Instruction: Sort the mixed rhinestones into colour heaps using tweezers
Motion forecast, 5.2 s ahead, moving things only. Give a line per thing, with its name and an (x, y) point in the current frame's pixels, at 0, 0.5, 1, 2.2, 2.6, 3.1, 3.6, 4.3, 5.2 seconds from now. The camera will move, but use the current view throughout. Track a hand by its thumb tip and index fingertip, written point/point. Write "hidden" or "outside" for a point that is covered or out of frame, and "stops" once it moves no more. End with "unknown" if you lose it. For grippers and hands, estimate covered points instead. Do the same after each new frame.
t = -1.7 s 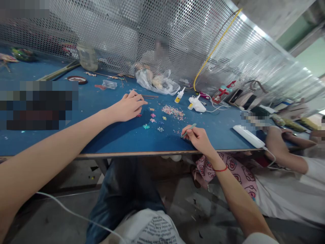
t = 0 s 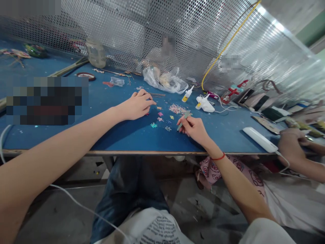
mint green tweezers: (183, 120) (179, 121) (182, 119) (163, 100) (165, 100) (169, 97) (185, 110) (185, 119) (185, 120)
left hand: (151, 106)/(155, 104) (151, 106)/(156, 104) (151, 106)/(156, 104) (149, 107)/(155, 106) (149, 107)/(154, 106) (148, 109)/(154, 110) stops
right hand: (180, 118)/(177, 126) (173, 122)/(177, 129) (179, 115)/(177, 126) (158, 90)/(161, 102) (162, 89)/(162, 100) (165, 91)/(165, 101) (183, 116)/(181, 116) (187, 127)/(182, 127) (188, 127)/(183, 128)

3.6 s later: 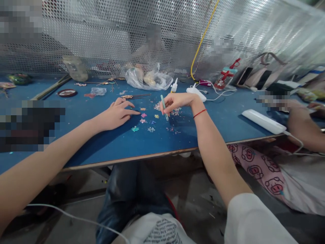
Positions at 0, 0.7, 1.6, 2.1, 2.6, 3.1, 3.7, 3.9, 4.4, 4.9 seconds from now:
mint green tweezers: (165, 108) (166, 118) (166, 119) (167, 110) (171, 109) (178, 121) (177, 124) (179, 118) (176, 108) (173, 107)
left hand: (130, 114)/(139, 114) (131, 115)/(139, 114) (132, 114)/(140, 114) (146, 117)/(153, 118) (132, 111)/(141, 111) (132, 116)/(147, 109) (132, 115)/(141, 114) (132, 114)/(140, 115) (132, 115)/(140, 118) (132, 118)/(146, 116)
right hand: (162, 115)/(163, 114) (167, 126)/(166, 126) (168, 126)/(168, 126) (167, 119)/(166, 120) (164, 113)/(164, 116) (175, 124)/(176, 129) (173, 128)/(175, 131) (173, 124)/(173, 127) (171, 112)/(173, 119) (170, 107)/(173, 117)

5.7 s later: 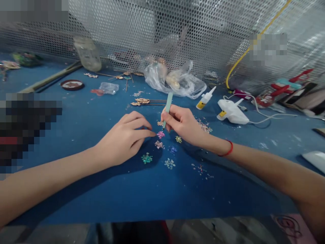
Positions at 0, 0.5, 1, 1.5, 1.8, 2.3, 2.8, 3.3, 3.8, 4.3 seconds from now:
mint green tweezers: (167, 110) (161, 115) (163, 118) (217, 145) (227, 173) (223, 172) (226, 173) (165, 112) (169, 116) (185, 119)
left hand: (144, 130)/(155, 136) (144, 133)/(156, 134) (146, 135)/(158, 136) (142, 133)/(163, 136) (139, 134)/(161, 142) (140, 134)/(162, 139) (139, 134)/(161, 138) (138, 132)/(156, 132) (135, 127)/(151, 129) (137, 130)/(156, 132)
right hand: (158, 112)/(163, 123) (154, 116)/(159, 124) (155, 118)/(159, 126) (205, 148)/(202, 154) (215, 177)/(211, 181) (213, 176)/(210, 182) (211, 171)/(204, 174) (158, 117)/(162, 121) (161, 120)/(162, 122) (175, 126)/(175, 127)

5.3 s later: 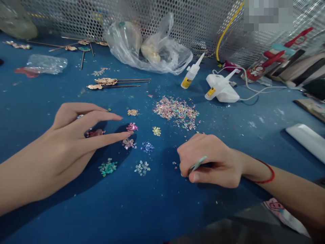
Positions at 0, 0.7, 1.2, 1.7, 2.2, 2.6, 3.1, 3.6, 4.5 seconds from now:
mint green tweezers: (196, 166) (201, 174) (198, 174) (203, 177) (206, 190) (203, 181) (144, 101) (125, 95) (229, 168)
left hand: (97, 135)/(130, 135) (100, 137)/(132, 137) (101, 138)/(131, 137) (102, 137)/(130, 137) (102, 138)/(131, 136) (103, 139)/(132, 138) (99, 136)/(129, 130) (97, 128)/(123, 117) (106, 133)/(130, 125)
right hand: (188, 182)/(188, 183) (188, 189)/(190, 191) (188, 193)/(193, 192) (190, 195)/(192, 193) (188, 198)/(190, 196) (187, 196)/(191, 195) (128, 115)/(141, 122) (111, 101)/(128, 107) (211, 180)/(202, 179)

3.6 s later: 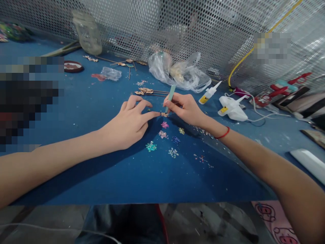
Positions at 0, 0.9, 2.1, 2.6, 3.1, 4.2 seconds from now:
mint green tweezers: (170, 100) (239, 156) (234, 160) (230, 153) (233, 154) (236, 161)
left hand: (146, 118)/(160, 115) (153, 122)/(165, 121) (156, 123)/(165, 120) (156, 123)/(167, 121) stops
right hand: (163, 102)/(166, 108) (226, 162)/(218, 164) (220, 163)/(213, 165) (219, 158)/(214, 162) (220, 159)/(215, 163) (222, 167)/(213, 167)

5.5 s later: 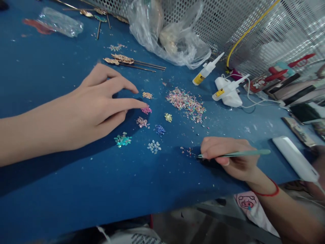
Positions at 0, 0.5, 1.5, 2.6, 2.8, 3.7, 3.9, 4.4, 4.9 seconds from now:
mint green tweezers: (235, 155) (198, 83) (187, 94) (220, 153) (218, 155) (169, 143) (172, 141) (212, 133) (214, 142)
left hand: (131, 111)/(148, 107) (125, 107)/(145, 106) (92, 77)/(125, 86) (110, 95)/(135, 113) (107, 90)/(135, 110) (94, 80)/(126, 98) (94, 81)/(127, 99) (107, 90)/(137, 106) (112, 89)/(135, 106)
right hand: (218, 165)/(203, 163) (181, 92)/(176, 103) (173, 100)/(173, 111) (207, 159)/(199, 160) (213, 157)/(203, 158) (156, 153)/(153, 156) (160, 152)/(156, 154) (204, 139)/(197, 143) (204, 149)/(194, 150)

